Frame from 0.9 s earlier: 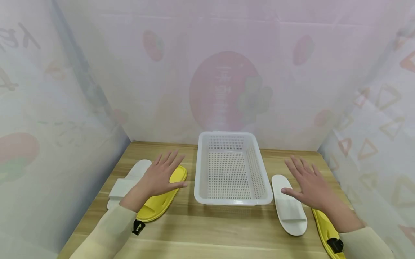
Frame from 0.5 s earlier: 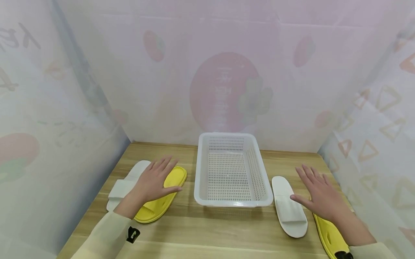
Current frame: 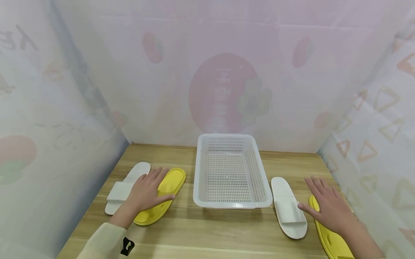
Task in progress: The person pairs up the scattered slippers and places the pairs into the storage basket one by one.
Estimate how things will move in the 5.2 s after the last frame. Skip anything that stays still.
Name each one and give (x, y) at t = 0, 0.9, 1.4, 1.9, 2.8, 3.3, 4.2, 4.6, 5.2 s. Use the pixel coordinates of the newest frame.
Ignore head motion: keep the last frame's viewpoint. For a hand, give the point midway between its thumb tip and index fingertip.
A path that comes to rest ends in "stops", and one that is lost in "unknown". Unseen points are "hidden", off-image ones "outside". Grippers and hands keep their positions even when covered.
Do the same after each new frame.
yellow slipper: (329, 235) (329, 235) (329, 235) (329, 235) (332, 228) (333, 227) (333, 228) (333, 228) (335, 224)
left hand: (167, 182) (158, 191) (156, 195) stops
right hand: (297, 190) (313, 205) (324, 214) (327, 220) (330, 232) (328, 236) (331, 238) (331, 239) (331, 232)

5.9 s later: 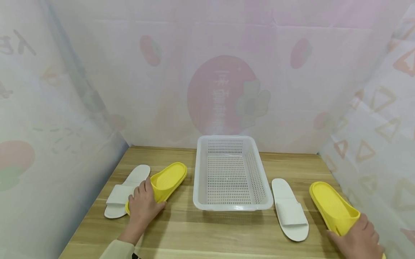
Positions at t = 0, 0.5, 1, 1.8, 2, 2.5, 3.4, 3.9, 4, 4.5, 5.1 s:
yellow slipper: (158, 189) (157, 184) (155, 182) (156, 176) (156, 175) (160, 173) (169, 170) (174, 169) (175, 169) (180, 169) (186, 170)
yellow slipper: (342, 218) (342, 210) (340, 204) (333, 191) (330, 189) (321, 184) (313, 178) (309, 176) (308, 176) (302, 175) (294, 174)
left hand: (153, 190) (151, 187) (149, 184) (148, 180) (149, 178) (153, 176) (162, 174) (166, 173) (167, 173) (172, 172) (178, 173)
right hand: (337, 223) (340, 214) (335, 206) (332, 194) (330, 192) (320, 187) (311, 181) (308, 180) (307, 179) (300, 178) (292, 176)

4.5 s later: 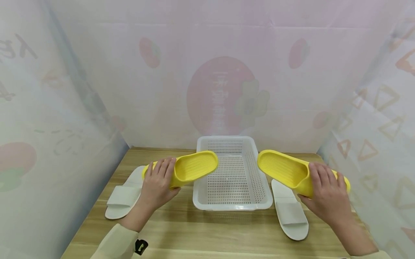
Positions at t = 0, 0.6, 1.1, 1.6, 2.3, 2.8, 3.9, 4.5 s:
yellow slipper: (180, 170) (186, 170) (190, 172) (193, 174) (196, 174) (198, 176) (204, 179) (207, 180)
yellow slipper: (302, 174) (293, 173) (286, 174) (279, 175) (272, 178) (269, 179) (261, 183) (258, 184)
left hand: (172, 173) (178, 173) (181, 175) (184, 176) (188, 177) (190, 179) (195, 181) (199, 181)
right hand: (299, 177) (291, 176) (285, 176) (279, 178) (273, 180) (270, 183) (263, 186) (260, 187)

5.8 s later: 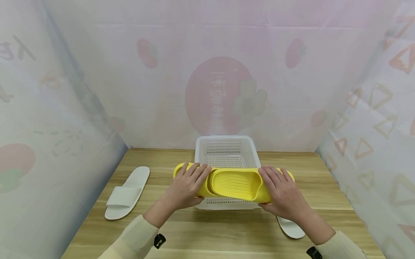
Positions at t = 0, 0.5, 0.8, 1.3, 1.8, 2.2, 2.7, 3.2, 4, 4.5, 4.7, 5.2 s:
yellow slipper: (209, 181) (209, 181) (210, 181) (211, 181) (212, 182) (213, 183) (215, 182) stops
yellow slipper: (253, 184) (251, 185) (251, 185) (249, 185) (248, 185) stops
left hand: (202, 182) (203, 183) (205, 183) (207, 183) (208, 183) (212, 184) stops

